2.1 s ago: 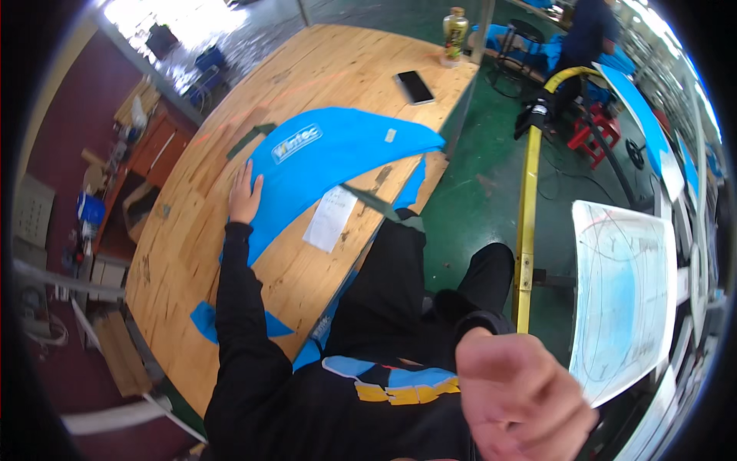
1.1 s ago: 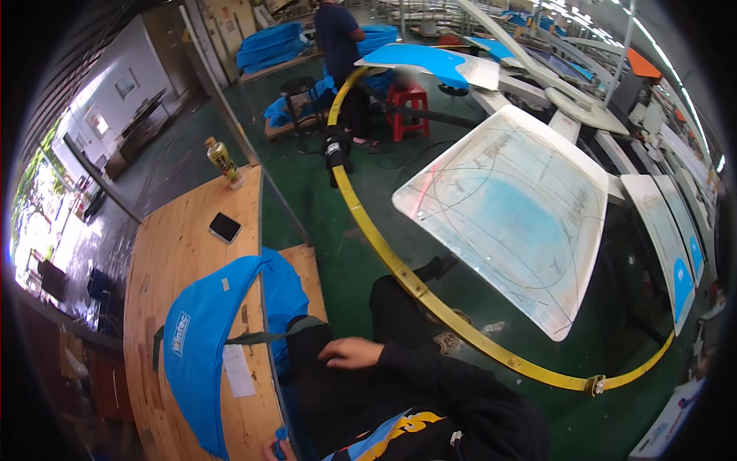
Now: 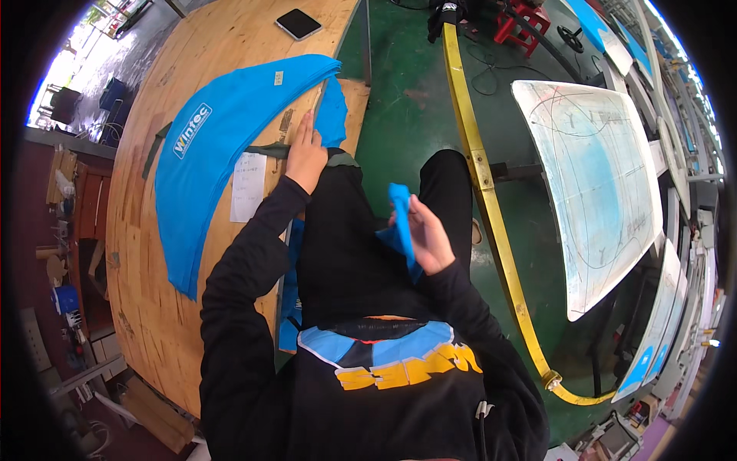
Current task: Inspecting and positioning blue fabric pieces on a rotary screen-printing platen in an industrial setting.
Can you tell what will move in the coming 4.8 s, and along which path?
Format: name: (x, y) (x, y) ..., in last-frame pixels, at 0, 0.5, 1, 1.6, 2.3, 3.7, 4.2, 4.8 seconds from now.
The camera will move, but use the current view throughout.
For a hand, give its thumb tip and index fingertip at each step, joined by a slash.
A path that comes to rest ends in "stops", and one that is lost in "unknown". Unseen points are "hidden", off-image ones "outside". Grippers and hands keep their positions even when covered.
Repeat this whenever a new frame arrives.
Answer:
small blue fabric scrap: (401, 228) (332, 193) (323, 159) (346, 161) (305, 155) (338, 146) (322, 159) (351, 147)
dark green fabric strip: (280, 151) (283, 154) (278, 151) (272, 152) (282, 151) (326, 137) (330, 143) (293, 154)
left hand: (314, 157)/(314, 145) (345, 176)/(337, 163) (344, 117)/(345, 123) (338, 118)/(339, 121) (350, 126)/(342, 117) (322, 113)/(325, 121) (334, 117)/(330, 126) (358, 131)/(352, 131)
right hand: (416, 197)/(397, 201) (367, 134)/(354, 136) (355, 115)/(357, 115) (419, 190)/(421, 177) (352, 130)/(346, 142) (425, 105)/(399, 103) (388, 115)/(369, 118) (384, 114)/(381, 112)

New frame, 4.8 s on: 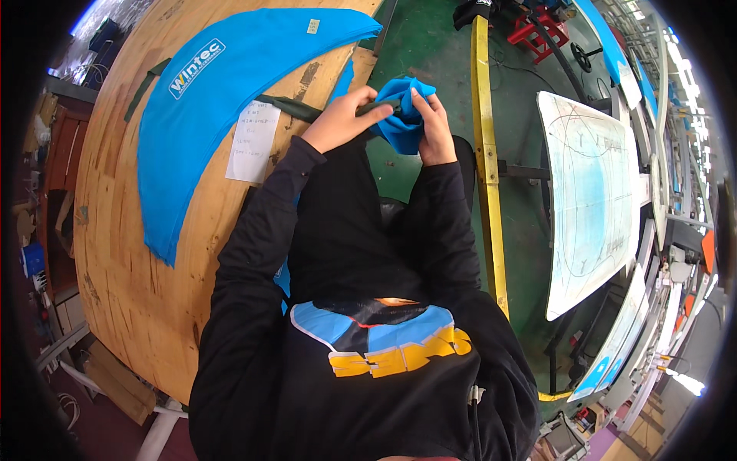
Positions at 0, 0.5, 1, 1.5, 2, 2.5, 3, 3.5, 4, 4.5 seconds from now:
small blue fabric scrap: (402, 120) (453, 106) (376, 196) (379, 129) (381, 154) (414, 165) (384, 116) (380, 127) (378, 125) (429, 100)
dark green fabric strip: (311, 113) (309, 111) (310, 111) (309, 118) (294, 111) (305, 111) stops
left hand: (385, 102)/(375, 100) (381, 110)/(377, 111) (394, 131)/(384, 127) (390, 115)/(386, 116) (361, 91)/(354, 93) (376, 99)/(365, 90) (369, 96)/(358, 91) (370, 96)/(357, 92) (371, 97)/(363, 92) (371, 99)/(362, 94)
right hand: (414, 91)/(410, 87) (527, 109)/(508, 105) (413, 121)/(368, 129) (385, 97)/(382, 92) (375, 185)/(375, 163) (446, 181)/(452, 175) (364, 118)/(363, 109) (381, 106)/(377, 110) (385, 96)/(382, 99) (489, 81)/(469, 80)

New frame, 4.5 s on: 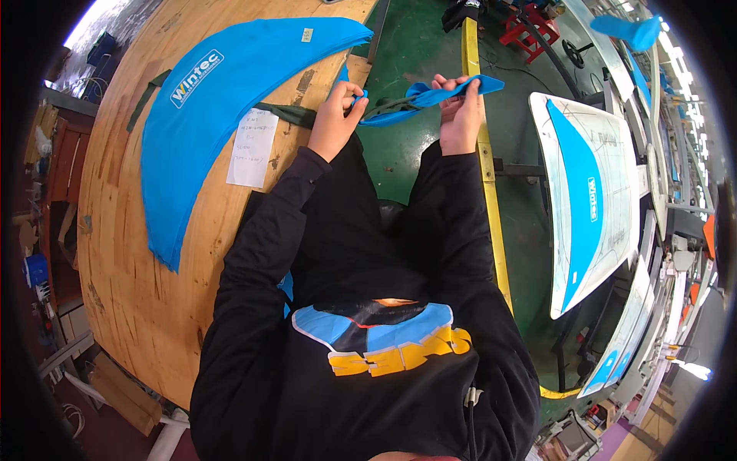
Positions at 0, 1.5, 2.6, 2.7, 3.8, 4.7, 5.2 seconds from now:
small blue fabric scrap: (421, 101) (199, 282) hidden hidden (197, 291) stops
blue Wintec fabric panel: (582, 202) (582, 202) (599, 204) (602, 205) (274, 198) (208, 95) (213, 90)
left hand: (365, 103)/(357, 98) (198, 315)/(183, 296) (577, 149)/(572, 144) (585, 161)/(578, 157) (105, 280)/(98, 240) (148, 229)/(145, 219) (155, 237)/(151, 230)
right hand: (478, 80)/(459, 80) (551, 162)/(540, 146) (590, 255)/(595, 258) (592, 246)/(599, 250) outside (354, 7)/(349, 5) (360, 17)/(360, 12)

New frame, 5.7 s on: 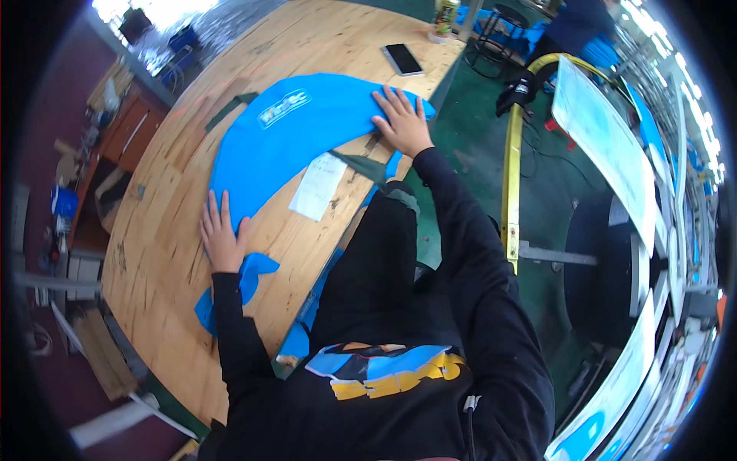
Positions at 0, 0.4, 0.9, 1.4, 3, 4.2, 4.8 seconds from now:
blue Wintec fabric panel: (582, 438) (582, 438) (610, 282) (614, 285) (454, 272) (287, 132) (285, 133)
left hand: (244, 218)/(223, 193) (347, 191)/(331, 151) (563, 209)/(575, 193) (578, 206)/(579, 197) (253, 227)/(268, 217) (205, 214)/(207, 212) (228, 198)/(223, 186)
right hand: (375, 119)/(378, 93) (480, 193)/(491, 177) (574, 363)/(579, 366) (581, 359)/(581, 362) (576, 234)/(568, 224) (408, 85)/(410, 87) (388, 93)/(394, 83)

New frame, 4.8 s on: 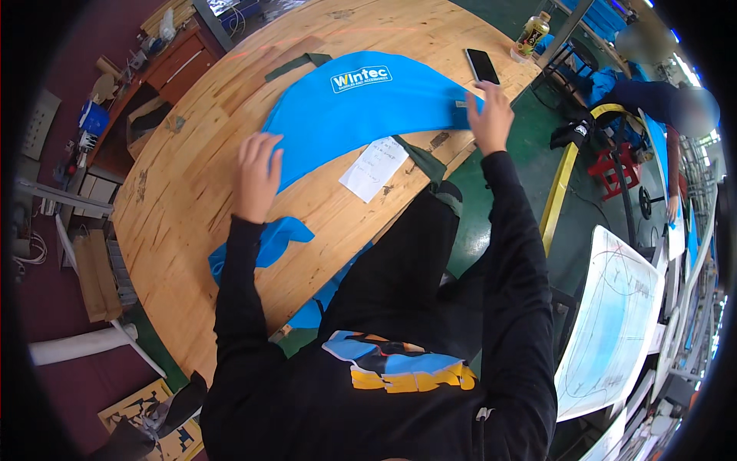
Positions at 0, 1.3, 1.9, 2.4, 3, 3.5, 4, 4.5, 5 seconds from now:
small blue fabric scrap: (269, 241) (300, 216) hidden hidden hidden (280, 241) stops
blue Wintec fabric panel: outside outside outside (590, 361) (599, 331) (620, 348) (538, 303) (408, 101) (365, 95)
left hand: (280, 150)/(277, 137) (293, 212)/(292, 193) (542, 261)/(575, 252) (588, 290)/(600, 279) (600, 245)/(601, 235) (619, 340)/(614, 344) (489, 210)/(496, 228) (195, 112)/(204, 128) (236, 151)/(245, 154)
right hand: (468, 95)/(477, 87) (466, 258)/(461, 254) (552, 324)/(555, 318) (545, 433)/(550, 436) (565, 398)/(563, 404) (618, 345)/(615, 357) (609, 337)/(601, 330) (591, 74)/(582, 71) (499, 91)/(499, 98)

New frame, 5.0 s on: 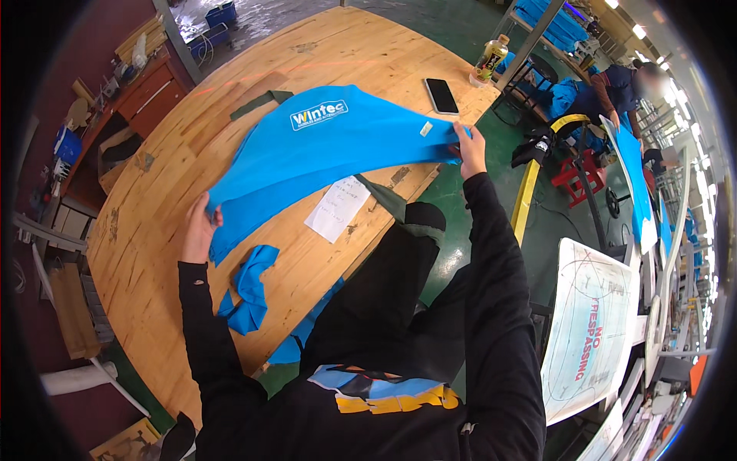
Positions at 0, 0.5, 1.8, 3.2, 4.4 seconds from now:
blue Wintec fabric panel: outside outside outside outside (570, 336)
left hand: (203, 193)/(212, 196) (204, 215)/(203, 233) (321, 123)/(318, 98) (409, 274)/(420, 262) (563, 267)/(572, 257)
right hand: (457, 121)/(457, 127) (447, 133)/(449, 138) (395, 124)/(407, 108) (399, 262)/(402, 255) (538, 410)/(540, 415)

